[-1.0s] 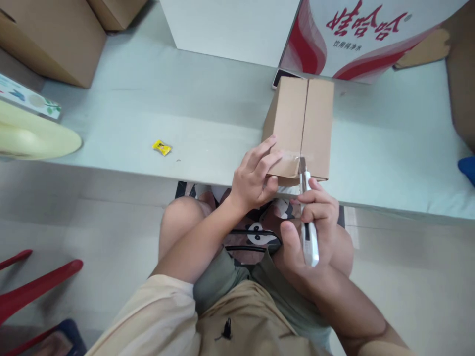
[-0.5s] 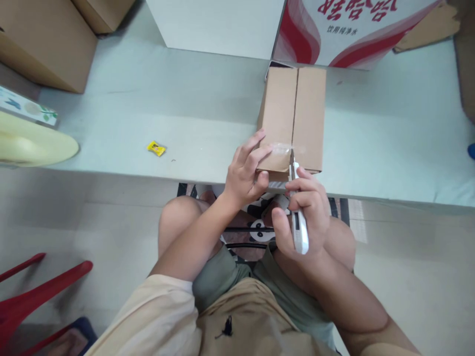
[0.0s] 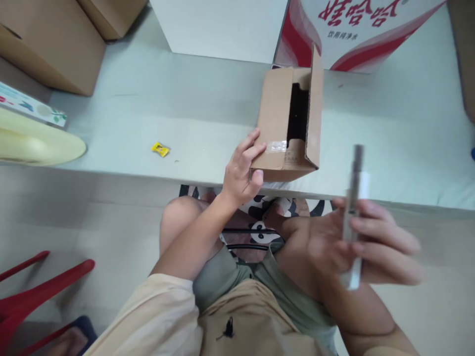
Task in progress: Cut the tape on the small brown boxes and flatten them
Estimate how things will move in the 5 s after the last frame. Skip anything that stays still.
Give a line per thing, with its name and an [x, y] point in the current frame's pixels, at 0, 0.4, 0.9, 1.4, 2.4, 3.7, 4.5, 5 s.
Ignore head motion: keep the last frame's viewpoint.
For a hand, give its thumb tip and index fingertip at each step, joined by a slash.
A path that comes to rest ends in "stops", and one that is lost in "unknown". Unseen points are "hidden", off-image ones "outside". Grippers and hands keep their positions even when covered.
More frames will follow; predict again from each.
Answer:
small brown cardboard box: [289, 119] [258, 104] [258, 112] [262, 120] [262, 156] [230, 107] [226, 133] [227, 136]
white utility knife: [355, 220] [302, 168] [309, 168] stops
left hand: [261, 174]/[267, 145] [222, 148]/[217, 131] [210, 149]/[211, 133] [220, 158]/[221, 140] unknown
right hand: [336, 237]/[345, 226] [289, 174]/[294, 160] [278, 170]/[292, 148] [281, 166]/[290, 157] [355, 167]/[341, 177] [343, 148]/[313, 145] [307, 159]/[303, 137] [266, 177]/[271, 147]

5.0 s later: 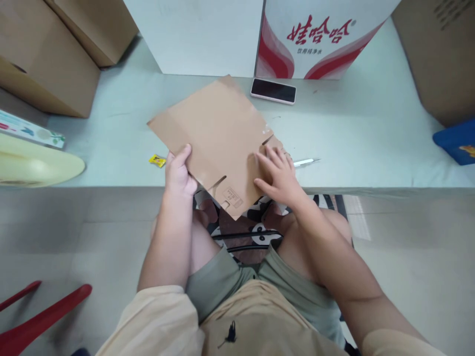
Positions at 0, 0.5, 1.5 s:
small brown cardboard box: [219, 143] [230, 133] [373, 52]
left hand: [188, 141]/[185, 141] [164, 131]/[188, 133] [170, 122]/[190, 131]
right hand: [258, 175]/[260, 149] [290, 156]/[286, 165] [343, 125]/[344, 124]

